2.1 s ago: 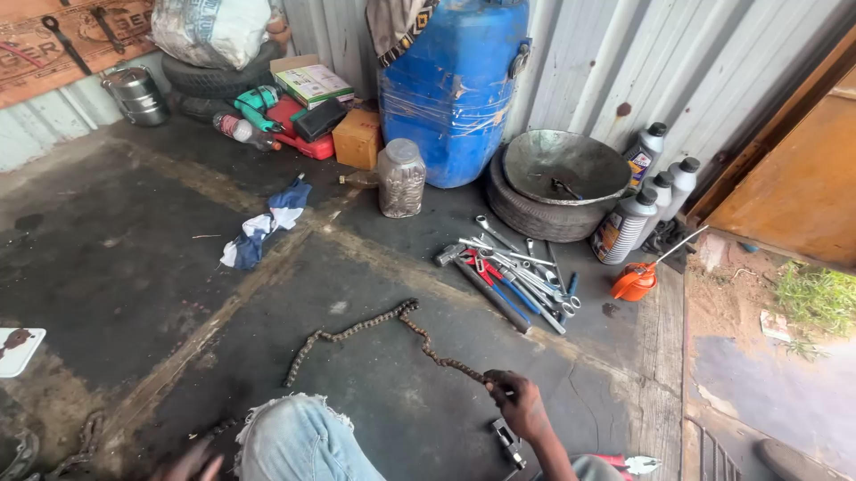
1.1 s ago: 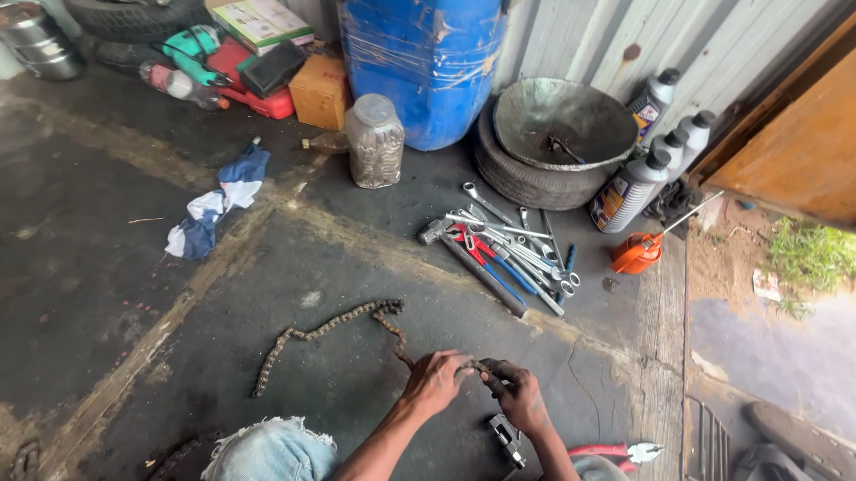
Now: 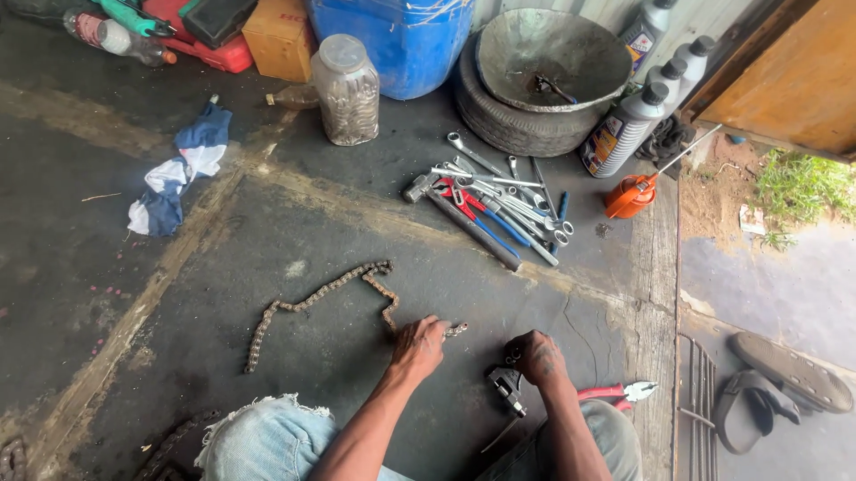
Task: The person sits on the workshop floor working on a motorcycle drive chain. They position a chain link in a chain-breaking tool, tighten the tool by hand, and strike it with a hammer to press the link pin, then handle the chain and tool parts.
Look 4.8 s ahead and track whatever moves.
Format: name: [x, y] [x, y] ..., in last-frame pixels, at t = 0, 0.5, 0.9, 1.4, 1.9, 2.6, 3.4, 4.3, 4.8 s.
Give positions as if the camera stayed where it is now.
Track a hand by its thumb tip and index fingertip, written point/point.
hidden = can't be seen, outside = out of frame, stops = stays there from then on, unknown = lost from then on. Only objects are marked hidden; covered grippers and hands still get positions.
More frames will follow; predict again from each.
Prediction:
rusty motorcycle drive chain: [366, 269] [370, 268] [367, 274] [366, 274] [366, 273] [371, 271] [369, 276] [411, 305] [411, 305]
small metal nut: [511, 355] [514, 346] [494, 324] hidden hidden hidden hidden hidden hidden
left hand: [436, 337]/[444, 324] [439, 335]/[439, 319] [438, 331]/[437, 321] [437, 325]/[437, 316] [450, 332]/[451, 321] [443, 335]/[443, 322] [439, 335]/[441, 324] [468, 460]/[448, 431] unknown
right hand: [519, 357]/[508, 345] [513, 348]/[513, 341] [500, 334]/[498, 327] [477, 339]/[470, 320] [474, 333]/[467, 318] [470, 335]/[473, 325] [470, 336]/[473, 327] [482, 341]/[485, 326] [492, 346]/[495, 336]

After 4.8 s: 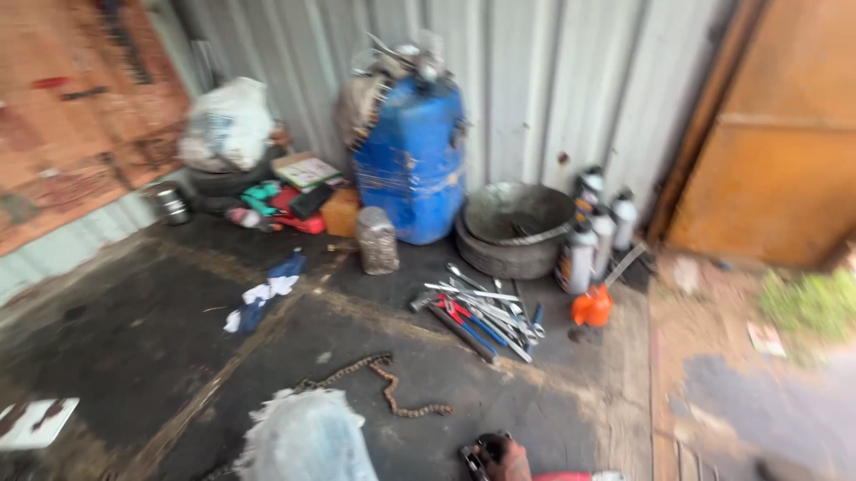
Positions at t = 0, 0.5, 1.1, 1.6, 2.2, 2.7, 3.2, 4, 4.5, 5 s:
rusty motorcycle drive chain: [372, 359] [372, 359] [357, 326] [345, 336] [353, 341] [349, 339] [356, 342] [360, 347] [349, 336] [354, 338]
metal-handled hammer: [452, 326] [452, 326] [452, 326] [452, 326] [452, 326] [444, 326] [440, 332] [426, 333] [489, 383] [453, 384]
right hand: [478, 449]/[484, 441] [478, 447]/[484, 438] [469, 426]/[474, 409] [450, 403]/[455, 394] [483, 401]/[482, 383] [497, 378]/[496, 367] [473, 375]/[483, 370] [452, 379]/[462, 386] [534, 452]/[544, 447] [486, 401]/[471, 417]

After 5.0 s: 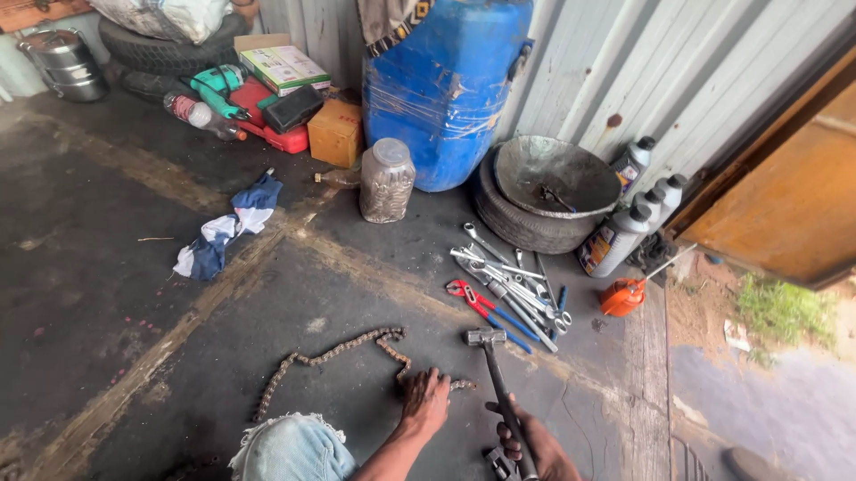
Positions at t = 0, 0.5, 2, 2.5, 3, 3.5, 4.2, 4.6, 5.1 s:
metal-handled hammer: [502, 391] [529, 373] [502, 426] [496, 424] [494, 422] stops
left hand: [447, 400]/[445, 377] [442, 384]/[443, 385] [451, 389]/[452, 378] [453, 374]/[445, 377] [450, 381]/[445, 379] [448, 382]/[446, 381] [450, 386]/[448, 387] stops
right hand: [515, 395]/[492, 408] [508, 412]/[507, 424] [482, 425]/[485, 443] [476, 426]/[480, 441] [476, 427]/[479, 442] [474, 428]/[478, 443] [476, 434]/[479, 429] stops

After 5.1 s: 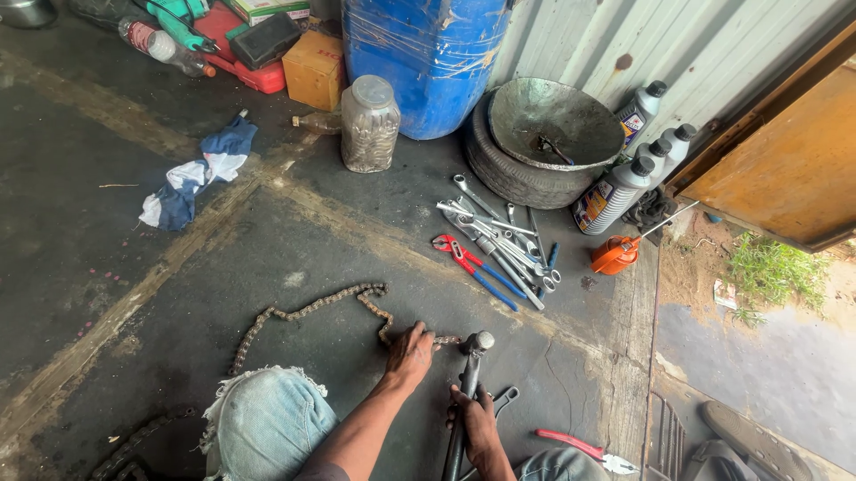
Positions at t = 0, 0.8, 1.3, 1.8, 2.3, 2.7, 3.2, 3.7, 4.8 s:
metal-handled hammer: [469, 378] [476, 377] [461, 361] [456, 363] [457, 364] [458, 364] [459, 366] [456, 363] [424, 345]
left hand: [436, 344]/[428, 340] [431, 341]/[427, 342] [429, 343]/[427, 340] [427, 345]/[425, 347] [426, 343]/[424, 343] [429, 342]/[425, 343] [438, 346]/[429, 336] [445, 342]/[437, 336] [418, 343]/[419, 332]
right hand: [453, 388]/[458, 389] [453, 377]/[481, 372] [442, 371]/[476, 341] [439, 375]/[468, 344] [440, 375]/[470, 344] [440, 375]/[471, 345] [441, 376]/[471, 346] [439, 376]/[469, 344] [486, 379]/[505, 372]

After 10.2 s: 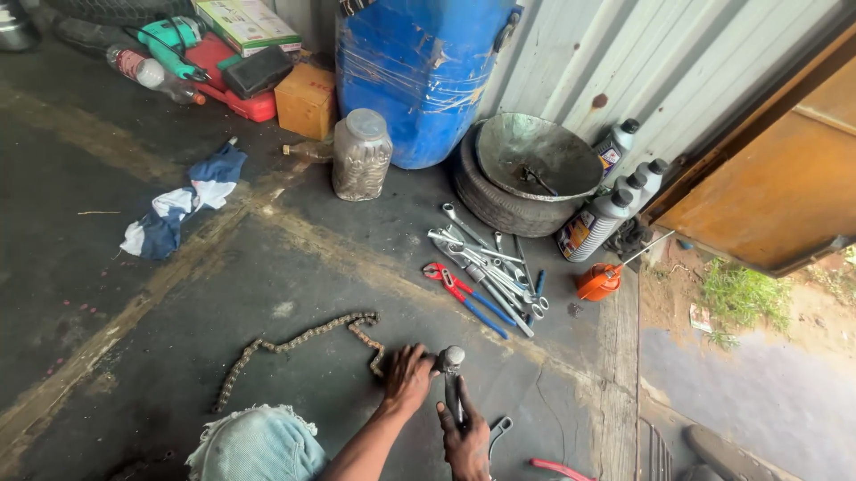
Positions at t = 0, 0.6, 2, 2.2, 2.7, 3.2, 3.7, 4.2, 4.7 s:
left hand: [437, 369]/[435, 360] [438, 368]/[437, 356] [425, 362]/[421, 357] [425, 362]/[420, 357] [425, 355]/[417, 356] [425, 352]/[416, 352] stops
right hand: [440, 404]/[463, 376] [453, 404]/[481, 380] [442, 403]/[467, 376] [440, 403]/[467, 375] [440, 404]/[466, 371] [438, 404]/[461, 374] [439, 407]/[462, 376] [449, 402]/[474, 374] [443, 406]/[464, 376]

